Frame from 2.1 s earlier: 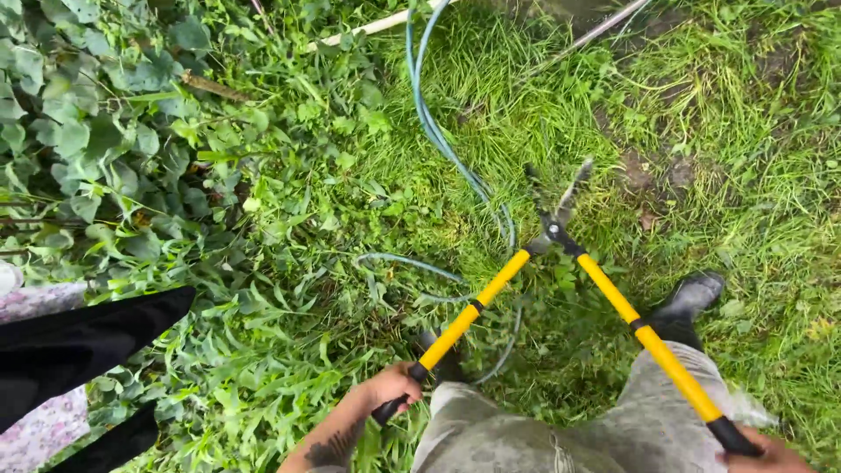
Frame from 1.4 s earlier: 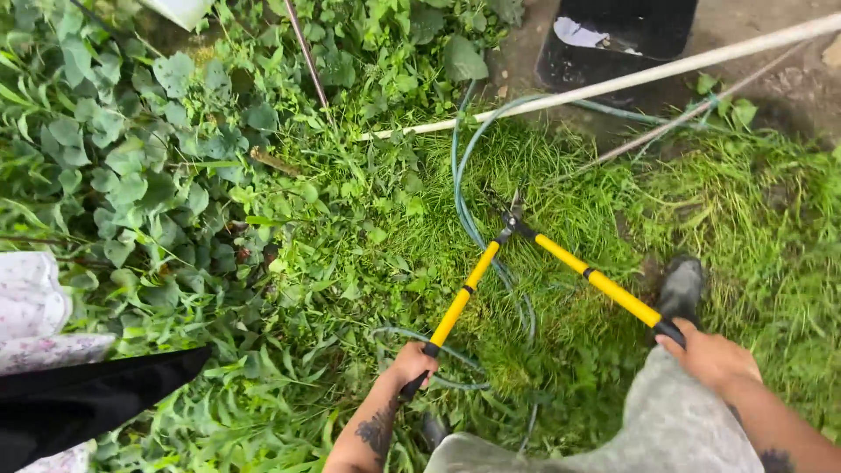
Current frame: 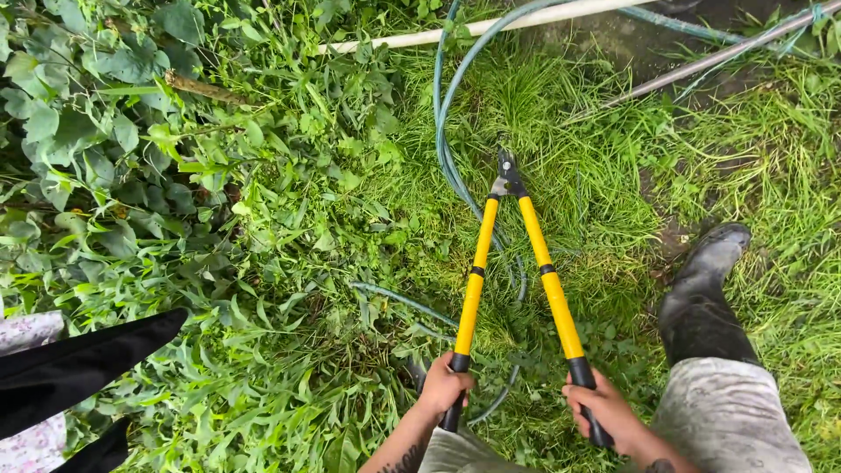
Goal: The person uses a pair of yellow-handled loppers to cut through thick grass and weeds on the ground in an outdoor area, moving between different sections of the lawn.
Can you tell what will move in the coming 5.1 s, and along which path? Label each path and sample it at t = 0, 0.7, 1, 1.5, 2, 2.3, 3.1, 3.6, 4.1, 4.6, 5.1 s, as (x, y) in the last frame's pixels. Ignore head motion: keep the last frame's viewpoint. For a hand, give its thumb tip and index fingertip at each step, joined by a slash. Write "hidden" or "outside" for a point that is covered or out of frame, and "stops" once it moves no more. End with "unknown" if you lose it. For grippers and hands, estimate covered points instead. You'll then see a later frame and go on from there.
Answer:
yellow-handled loppers: (509, 176) (487, 128) (490, 166) (497, 104) (491, 148) (474, 117) (459, 177) (453, 181) (525, 180) (530, 133) (509, 143)
left hand: (470, 382)/(467, 369) (487, 303)/(483, 301) (474, 366)/(470, 357) (462, 278)/(460, 276) (453, 350)/(450, 340) (514, 294)/(509, 285) (476, 375)/(471, 368) (466, 380)/(465, 377) (383, 316)/(382, 304) (396, 264)/(392, 259) (480, 334)/(475, 334)
right hand: (562, 388)/(568, 384) (554, 303)/(558, 293) (568, 369)/(577, 356) (547, 290)/(553, 279) (645, 330)/(640, 305) (586, 271)/(588, 253) (689, 273)/(665, 230) (561, 376)/(564, 356) (656, 385)/(657, 360) (639, 319)/(640, 299) (563, 348)/(572, 335)

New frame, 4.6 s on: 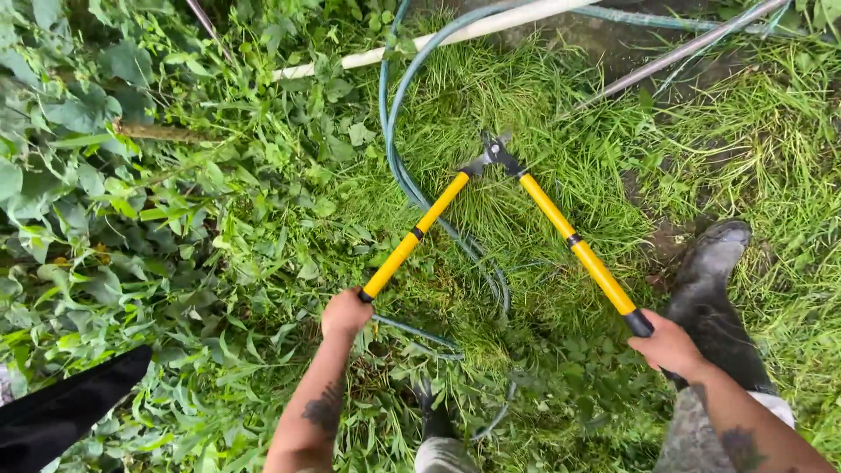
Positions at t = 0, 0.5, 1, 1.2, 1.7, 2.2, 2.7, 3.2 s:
yellow-handled loppers: (495, 152) (476, 163) (467, 256) (479, 302) (549, 270) (524, 301) (471, 404) outside
left hand: (367, 304)/(364, 297) (464, 369)/(458, 368) outside/(411, 472) outside (389, 403)/(390, 401) outside outside outside
right hand: (629, 342)/(629, 318) (549, 381)/(559, 365) outside outside outside/(766, 448) outside outside outside

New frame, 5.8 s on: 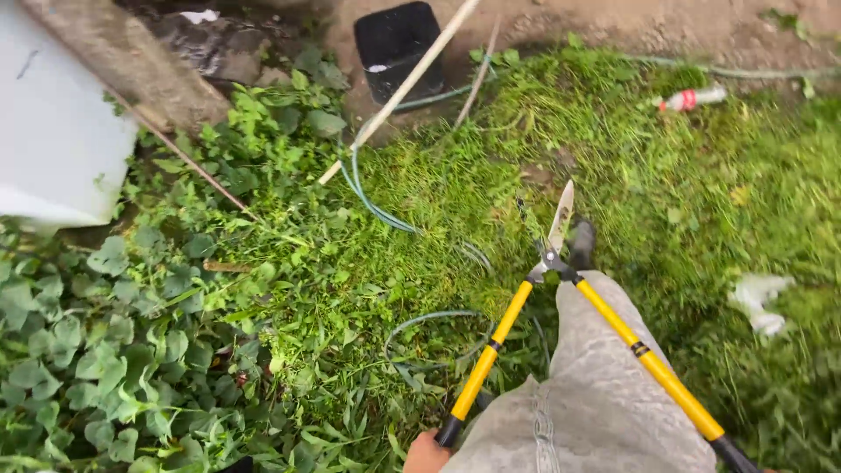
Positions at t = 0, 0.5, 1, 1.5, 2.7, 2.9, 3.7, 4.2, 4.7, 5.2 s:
yellow-handled loppers: (551, 259) (607, 258) (606, 199) (704, 109) outside outside outside outside outside outside
left hand: (449, 448)/(444, 431) (482, 387)/(475, 379) (535, 321)/(522, 321) (622, 168)/(602, 162) unknown

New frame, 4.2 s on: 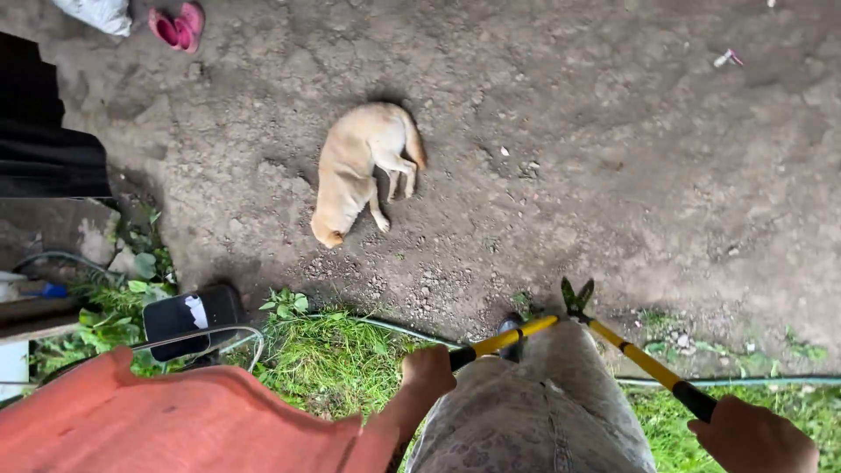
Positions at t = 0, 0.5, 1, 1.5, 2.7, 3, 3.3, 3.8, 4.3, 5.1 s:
yellow-handled loppers: (574, 311) (488, 83) (369, 29) outside outside outside (41, 213) (98, 245) (108, 241) (99, 254)
left hand: (441, 375)/(435, 360) (450, 244)/(437, 242) (373, 113)/(380, 127) outside outside/(11, 90) outside/(6, 147) (47, 191)/(61, 199) (110, 226)/(120, 232) (112, 175)/(121, 180) (127, 216)/(134, 221)
right hand: (688, 421)/(721, 422) (675, 136)/(710, 115) outside unknown

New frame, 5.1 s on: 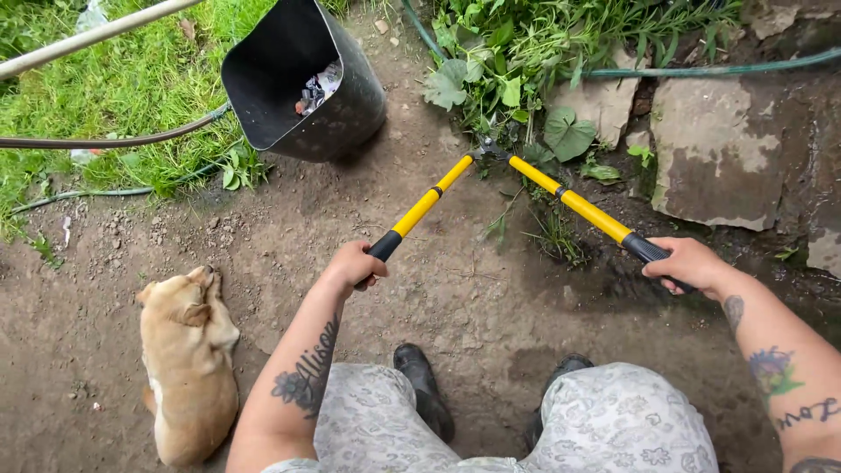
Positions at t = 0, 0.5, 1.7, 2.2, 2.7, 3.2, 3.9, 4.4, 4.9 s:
yellow-handled loppers: (489, 150) (483, 151) (499, 164) (567, 108) (520, 46) (504, 28) (490, 24) outside (484, 25)
left hand: (384, 274)/(379, 263) (477, 320)/(459, 310) (487, 336)/(473, 322) (407, 289)/(409, 272) (486, 183)/(478, 185) (352, 160)/(357, 151) (434, 176)/(432, 164) (446, 132)/(447, 123) (334, 183)/(343, 169)
right hand: (645, 275)/(633, 254) (573, 322)/(580, 313) (608, 319)/(609, 299) (798, 284)/(775, 241) (581, 201)/(584, 194) (714, 142)/(697, 108) (599, 170)/(605, 161) (615, 114)/(620, 106) (699, 151)/(691, 123)

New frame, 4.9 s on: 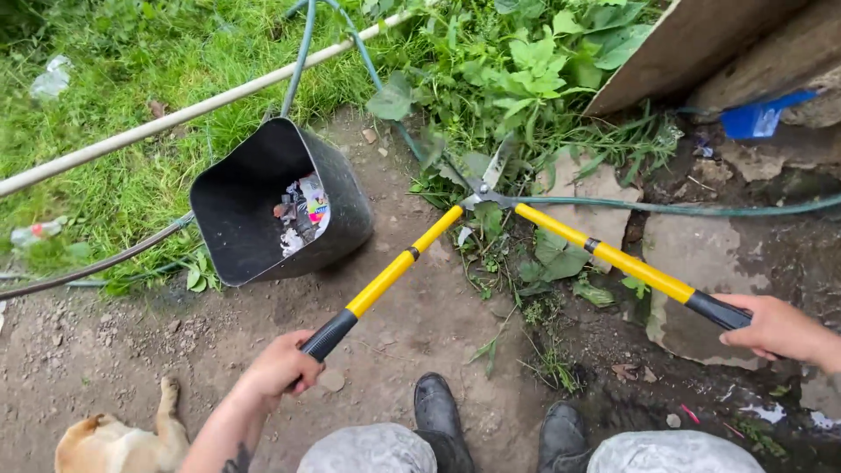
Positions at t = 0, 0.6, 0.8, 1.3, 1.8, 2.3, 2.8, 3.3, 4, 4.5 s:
yellow-handled loppers: (484, 193) (453, 157) (473, 178) (480, 191) (466, 187) (487, 209) (504, 281) (504, 281) (500, 255) (502, 247)
left hand: (318, 376)/(329, 351) (443, 335)/(440, 329) (391, 372)/(394, 345) (344, 346)/(345, 329) (386, 273)/(372, 244) (475, 414)/(446, 349) (328, 469)/(354, 415) outside/(360, 416) (362, 469)/(372, 404) (366, 417)/(376, 386)
right hand: (708, 337)/(695, 296) (552, 310)/(555, 284) (656, 336)/(645, 294) (719, 309)/(693, 284) (581, 322)/(581, 319) (617, 403)/(613, 367) outside/(753, 421) outside/(742, 410) (707, 445)/(689, 395) (680, 412)/(669, 364)

